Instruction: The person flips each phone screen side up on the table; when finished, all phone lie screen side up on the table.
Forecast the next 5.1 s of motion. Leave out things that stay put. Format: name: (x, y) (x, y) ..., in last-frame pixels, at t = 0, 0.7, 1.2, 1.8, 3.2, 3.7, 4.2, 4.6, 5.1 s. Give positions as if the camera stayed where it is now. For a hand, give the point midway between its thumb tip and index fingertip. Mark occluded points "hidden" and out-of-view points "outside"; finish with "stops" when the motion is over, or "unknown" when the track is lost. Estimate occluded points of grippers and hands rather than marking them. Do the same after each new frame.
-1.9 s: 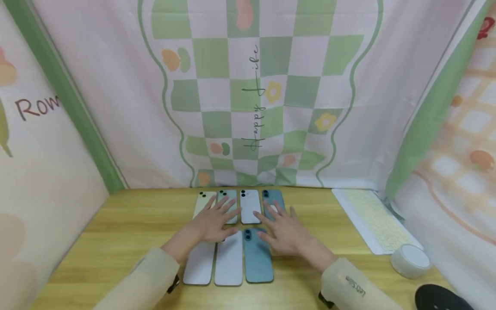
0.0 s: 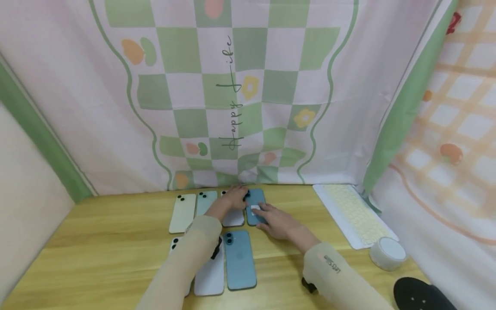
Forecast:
blue phone: (257, 207) (257, 207) (258, 205) (259, 202) (264, 203) (268, 204) stops
left hand: (258, 196) (257, 193) (258, 190) (263, 192) (274, 204) (275, 210) (275, 212) (275, 209) (252, 202)
right hand: (265, 217) (267, 217) (269, 211) (272, 206) (279, 201) (288, 209) (290, 210) (288, 206) (259, 203)

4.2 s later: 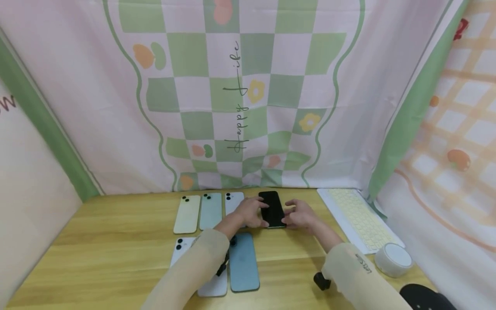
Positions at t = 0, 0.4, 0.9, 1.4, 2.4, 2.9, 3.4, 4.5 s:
left hand: (279, 215) (279, 212) (256, 205) (241, 204) (241, 204) (242, 198) (240, 192) (250, 196)
right hand: (294, 213) (292, 209) (263, 206) (248, 217) (248, 220) (248, 216) (248, 213) (250, 200)

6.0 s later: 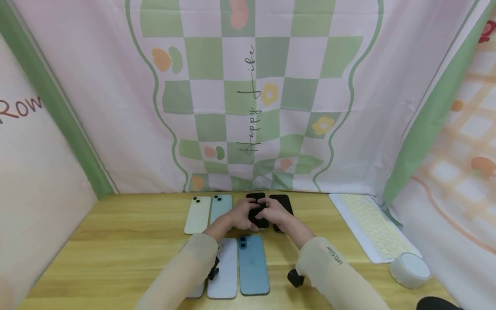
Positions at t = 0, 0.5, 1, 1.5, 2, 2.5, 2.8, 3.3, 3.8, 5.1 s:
left hand: (270, 217) (270, 216) (243, 204) (226, 208) (225, 210) unknown
right hand: (267, 209) (268, 206) (249, 208) (230, 221) stops

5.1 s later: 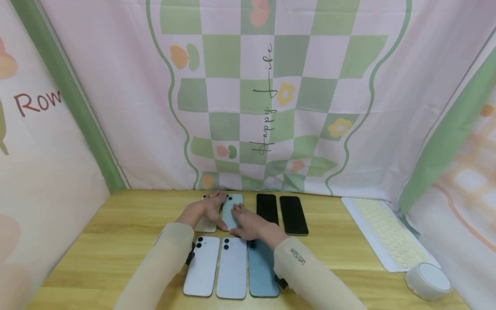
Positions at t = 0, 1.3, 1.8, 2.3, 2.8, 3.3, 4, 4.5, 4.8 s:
left hand: (237, 210) (237, 194) (237, 196) (242, 198) (250, 200) (254, 205) (254, 211) stops
right hand: (240, 220) (241, 216) (242, 213) (243, 202) (248, 201) (254, 202) (262, 204) (256, 207) (256, 206)

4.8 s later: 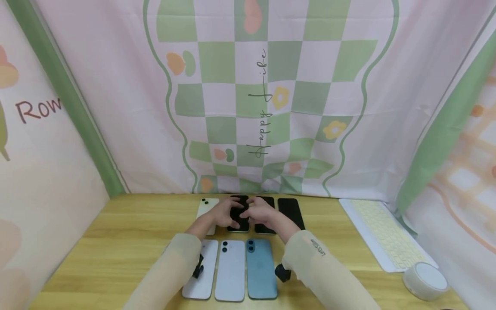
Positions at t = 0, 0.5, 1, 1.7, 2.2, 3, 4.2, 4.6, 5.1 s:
left hand: (252, 216) (231, 206) (209, 211) (210, 211) (210, 211) (211, 211) (208, 200) (208, 202) (213, 202)
right hand: (254, 208) (239, 206) (217, 217) (215, 225) (213, 224) (213, 223) (214, 220) (215, 218) (217, 211)

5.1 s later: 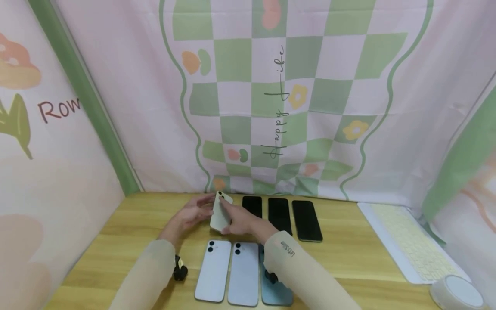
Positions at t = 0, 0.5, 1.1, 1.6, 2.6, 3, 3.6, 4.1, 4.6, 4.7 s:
left hand: (226, 203) (228, 202) (235, 203) (236, 206) (233, 214) (234, 215) (256, 225) (280, 256) (280, 264) (280, 264)
right hand: (230, 212) (234, 199) (235, 200) (239, 201) (237, 208) (237, 208) (260, 234) (276, 268) (283, 290) (284, 290)

